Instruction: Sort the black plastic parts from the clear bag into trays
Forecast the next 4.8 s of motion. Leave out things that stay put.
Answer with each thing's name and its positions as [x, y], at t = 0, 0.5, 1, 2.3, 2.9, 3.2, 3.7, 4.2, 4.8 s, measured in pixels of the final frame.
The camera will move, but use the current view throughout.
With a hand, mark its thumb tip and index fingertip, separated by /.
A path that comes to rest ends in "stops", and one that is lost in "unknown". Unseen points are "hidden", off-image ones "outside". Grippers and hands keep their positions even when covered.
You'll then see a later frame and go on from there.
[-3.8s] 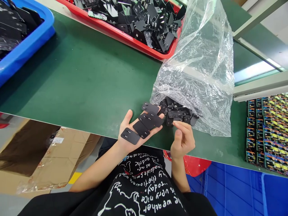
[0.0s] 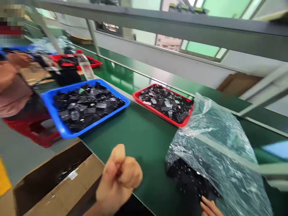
bunch of black plastic parts: hidden hidden [227, 200] [162, 181] [167, 182] [169, 184] [171, 180] stops
flat black plastic part: hidden hidden hidden hidden hidden hidden hidden [190, 185] [196, 190]
left hand: [117, 168]/[119, 177] [158, 176]/[152, 201] [174, 173]/[184, 180] [160, 163]/[172, 160] [164, 165]/[175, 164] [164, 164]/[178, 167] [162, 163]/[178, 166] [163, 162]/[179, 166] [163, 163]/[177, 165]

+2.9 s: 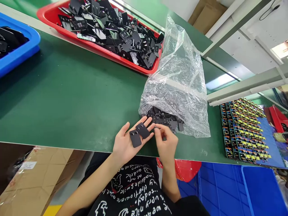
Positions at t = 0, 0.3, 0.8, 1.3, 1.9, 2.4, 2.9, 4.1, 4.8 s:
bunch of black plastic parts: [139, 134] [141, 136] [142, 132] [143, 133] [142, 132] [137, 120] [137, 89] [137, 91] [137, 92]
left hand: [132, 122]/[145, 116] [132, 122]/[148, 118] [130, 121]/[147, 118] [131, 121]/[148, 118] [131, 121]/[146, 117] [126, 107]/[143, 104] [130, 73]/[144, 79] [130, 73]/[145, 81] [129, 73]/[146, 81]
right hand: [158, 128]/[155, 126] [168, 126]/[166, 121] [156, 130]/[153, 131] [164, 129]/[160, 132] [172, 132]/[166, 135] [176, 131]/[171, 134] [158, 86]/[156, 82] [158, 90]/[156, 87] [158, 91]/[157, 83]

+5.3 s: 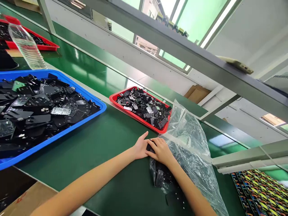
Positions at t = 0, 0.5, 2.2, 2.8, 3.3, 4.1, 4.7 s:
bunch of black plastic parts: hidden hidden hidden [180, 195] [187, 203] [156, 169] [158, 171]
left hand: [150, 133]/[158, 140] [150, 135]/[153, 138] [109, 104]/[107, 95] [173, 180]/[179, 183] [175, 172]/[178, 176] [159, 149]/[172, 157] [161, 152]/[173, 161]
right hand: [145, 153]/[146, 142] [146, 147]/[148, 140] [180, 215]/[176, 206] [186, 208]/[188, 194] [189, 213]/[190, 201] [172, 187]/[169, 179] [175, 182]/[170, 176]

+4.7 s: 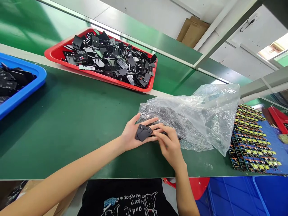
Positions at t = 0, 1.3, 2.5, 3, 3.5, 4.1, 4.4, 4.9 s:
bunch of black plastic parts: [143, 133] [150, 136] [147, 133] [149, 135] [147, 131] [148, 131] [147, 128] [146, 128]
flat black plastic part: hidden [168, 133] [169, 132] [158, 131] [156, 125] [158, 128] [156, 125] [176, 126]
left hand: [143, 114]/[158, 119] [148, 117]/[162, 126] [144, 113]/[158, 118] [145, 115]/[160, 120] [142, 111]/[158, 116] [142, 111]/[159, 119] [141, 109]/[157, 116] [141, 113]/[156, 116]
right hand: [161, 137]/[154, 135] [175, 135]/[171, 135] [175, 127]/[171, 129] [164, 126]/[161, 127] [150, 138]/[151, 134] [164, 134]/[163, 130] [155, 132]/[158, 125] [182, 131]/[183, 133]

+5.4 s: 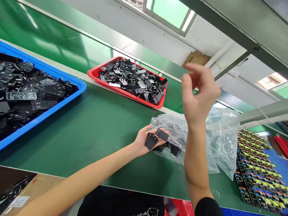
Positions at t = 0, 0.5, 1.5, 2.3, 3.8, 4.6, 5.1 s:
bunch of black plastic parts: [155, 139] [155, 138] [153, 133] [152, 133] [155, 136] stops
left hand: [153, 125]/[165, 129] [153, 122]/[166, 127] [151, 119]/[161, 122] [152, 120]/[161, 121] [154, 123]/[163, 125] stops
right hand: [185, 74]/[184, 66] [166, 138]/[166, 130] [175, 134]/[172, 132] [176, 134]/[174, 139] [171, 142]/[172, 143] [169, 139]/[168, 140] [169, 140]/[167, 140]

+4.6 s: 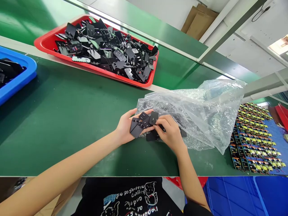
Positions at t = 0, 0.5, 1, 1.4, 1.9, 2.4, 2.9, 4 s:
right hand: [157, 125]/[155, 126] [157, 125]/[155, 125] [157, 123]/[154, 123] [156, 131]/[164, 131] [158, 136]/[164, 139] [155, 138]/[162, 141] [166, 124]/[172, 133] [157, 126]/[155, 118]

